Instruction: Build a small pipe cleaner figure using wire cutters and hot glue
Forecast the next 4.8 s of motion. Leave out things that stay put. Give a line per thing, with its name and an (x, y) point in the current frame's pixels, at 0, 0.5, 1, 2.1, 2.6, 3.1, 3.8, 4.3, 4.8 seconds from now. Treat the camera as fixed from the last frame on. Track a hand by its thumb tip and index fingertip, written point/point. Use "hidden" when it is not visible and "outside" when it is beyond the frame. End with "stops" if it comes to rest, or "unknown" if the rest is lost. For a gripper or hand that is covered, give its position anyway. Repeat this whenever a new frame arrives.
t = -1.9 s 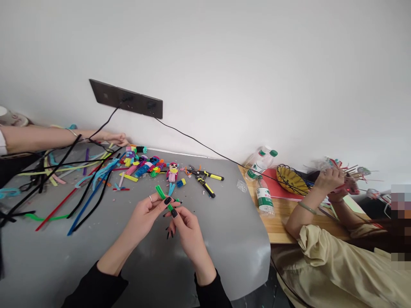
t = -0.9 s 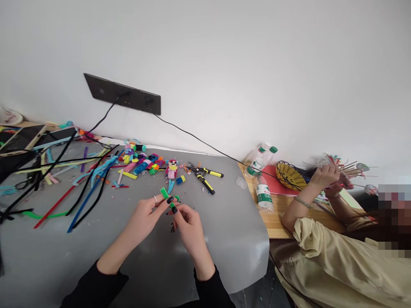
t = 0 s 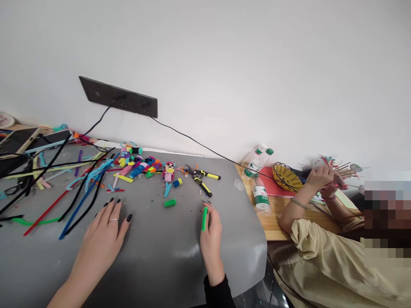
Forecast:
green pipe cleaner strip with black wrap: (205, 219) (205, 218) (203, 216) (200, 212) (204, 212) (181, 220) (165, 232) (164, 236) (162, 233)
clear water bottle with green label: (260, 195) (260, 195) (260, 195) (260, 195) (260, 195) (260, 195) (277, 216) (271, 194) (271, 191)
left hand: (128, 218)/(123, 202) (126, 219)/(125, 202) (126, 214)/(124, 199) (125, 199)/(123, 188) (122, 195)/(129, 186) (167, 223)/(180, 211) (161, 220)/(170, 219) (162, 222)/(170, 222) (158, 220)/(166, 219)
right hand: (206, 210)/(201, 207) (209, 214)/(205, 206) (208, 213)/(202, 208) (205, 209)/(198, 208) (206, 208)/(202, 207) (183, 210)/(179, 216) (267, 212)/(283, 213) (259, 203)/(274, 199) (256, 191)/(278, 191)

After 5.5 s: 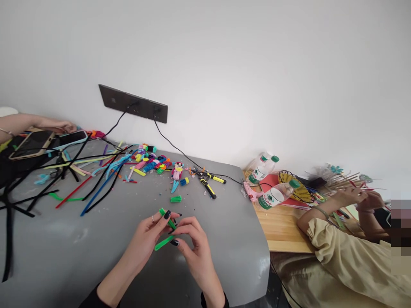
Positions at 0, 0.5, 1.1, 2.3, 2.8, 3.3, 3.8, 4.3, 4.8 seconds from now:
green pipe cleaner strip with black wrap: (167, 233) (175, 229) (176, 226) (170, 228) (171, 234) (168, 233) (170, 237) (169, 237) (172, 234)
left hand: (171, 213)/(177, 219) (180, 217)/(185, 226) (177, 223)/(179, 220) (174, 222)/(173, 231) (177, 225)/(175, 237) (175, 221)/(168, 240) (173, 225)/(175, 227) (173, 224)/(170, 232) (174, 225)/(172, 229)
right hand: (173, 238)/(170, 236) (179, 236)/(179, 241) (177, 230)/(179, 236) (171, 234)/(177, 230) (163, 242)/(157, 252) (164, 239)/(157, 256) (167, 242)/(166, 257) (164, 244)/(158, 260) (172, 242)/(172, 242)

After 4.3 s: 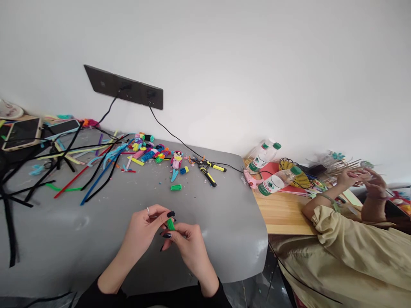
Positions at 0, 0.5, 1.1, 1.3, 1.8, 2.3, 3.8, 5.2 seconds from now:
green pipe cleaner strip with black wrap: (170, 224) (173, 221) (176, 217) (178, 217) (179, 219) (178, 222) (184, 218) (179, 213)
left hand: (173, 212)/(171, 219) (174, 213)/(173, 217) (174, 217)/(174, 216) (175, 217)/(176, 218) (176, 218)/(178, 219) (176, 218)/(178, 220) (175, 221)/(176, 221) (172, 208)/(176, 211)
right hand: (166, 231)/(160, 245) (174, 228)/(173, 228) (177, 227)/(175, 221) (177, 225)/(178, 223) (177, 227)/(180, 223) (176, 228)/(178, 221) (187, 216)/(189, 218) (184, 221)/(180, 221)

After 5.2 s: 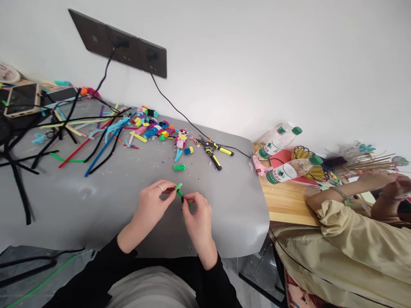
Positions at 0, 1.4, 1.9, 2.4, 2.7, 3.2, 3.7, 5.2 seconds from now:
green pipe cleaner strip with black wrap: (180, 192) (166, 186) (165, 186) (165, 186) (164, 185) (164, 185) (165, 186) (175, 180)
pink hot glue gun: (258, 165) (258, 165) (257, 164) (256, 165) (254, 160) (242, 147) (252, 146) (196, 175)
left hand: (173, 187)/(178, 190) (161, 183)/(159, 186) (160, 183)/(157, 186) (159, 183)/(157, 186) (159, 184)/(157, 186) (158, 184)/(157, 186) (158, 184)/(156, 185) (168, 178)/(167, 181)
right hand: (186, 201)/(182, 200) (257, 156)/(260, 160) (260, 165)/(265, 161) (261, 166)/(265, 161) (262, 162)/(265, 159) (252, 151)/(249, 152) (251, 154)/(250, 152) (199, 185)/(201, 179)

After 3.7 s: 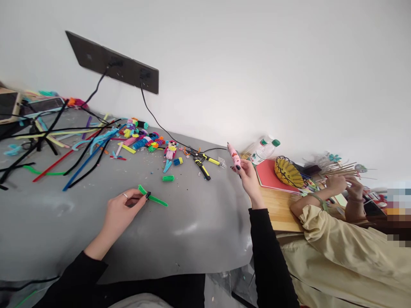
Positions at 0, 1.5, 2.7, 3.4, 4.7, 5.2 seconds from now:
green pipe cleaner strip with black wrap: (152, 198) (163, 192) stops
pink hot glue gun: (234, 157) (185, 185) (186, 185) (181, 186) (183, 186) (187, 186)
left hand: (145, 196)/(143, 197) (156, 189)/(155, 193) stops
right hand: (237, 164)/(236, 162) (187, 195)/(190, 190) (188, 195)/(193, 192) (188, 196)/(189, 193) (190, 196)/(191, 194) (194, 195)/(196, 194)

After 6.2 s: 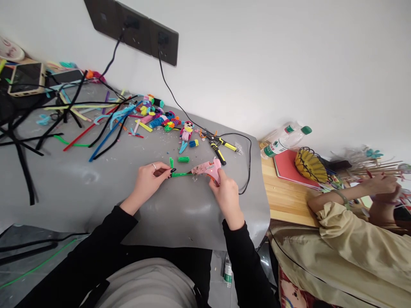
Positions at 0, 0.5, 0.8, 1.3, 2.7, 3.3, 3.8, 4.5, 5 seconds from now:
green pipe cleaner strip with black wrap: (178, 174) (178, 174) (178, 174) (178, 174) (179, 174) (181, 176) (178, 177) (184, 182) (183, 182)
pink hot glue gun: (209, 168) (211, 168) (212, 169) (214, 169) (246, 162) (244, 168) stops
left hand: (173, 169)/(170, 173) (172, 169)/(171, 172) (172, 169)/(171, 172) (173, 169)/(171, 173) (173, 169)/(171, 173) (173, 171)/(173, 175) (173, 172)/(176, 177) (178, 177)/(182, 181) (172, 180)/(180, 179)
right hand: (214, 180)/(215, 178) (216, 179)/(217, 178) (216, 179)/(218, 179) (217, 179)/(219, 179) (240, 167)/(243, 170) (220, 169)/(218, 162) (177, 170)/(172, 172) (189, 180)/(187, 186) (194, 185)/(189, 191)

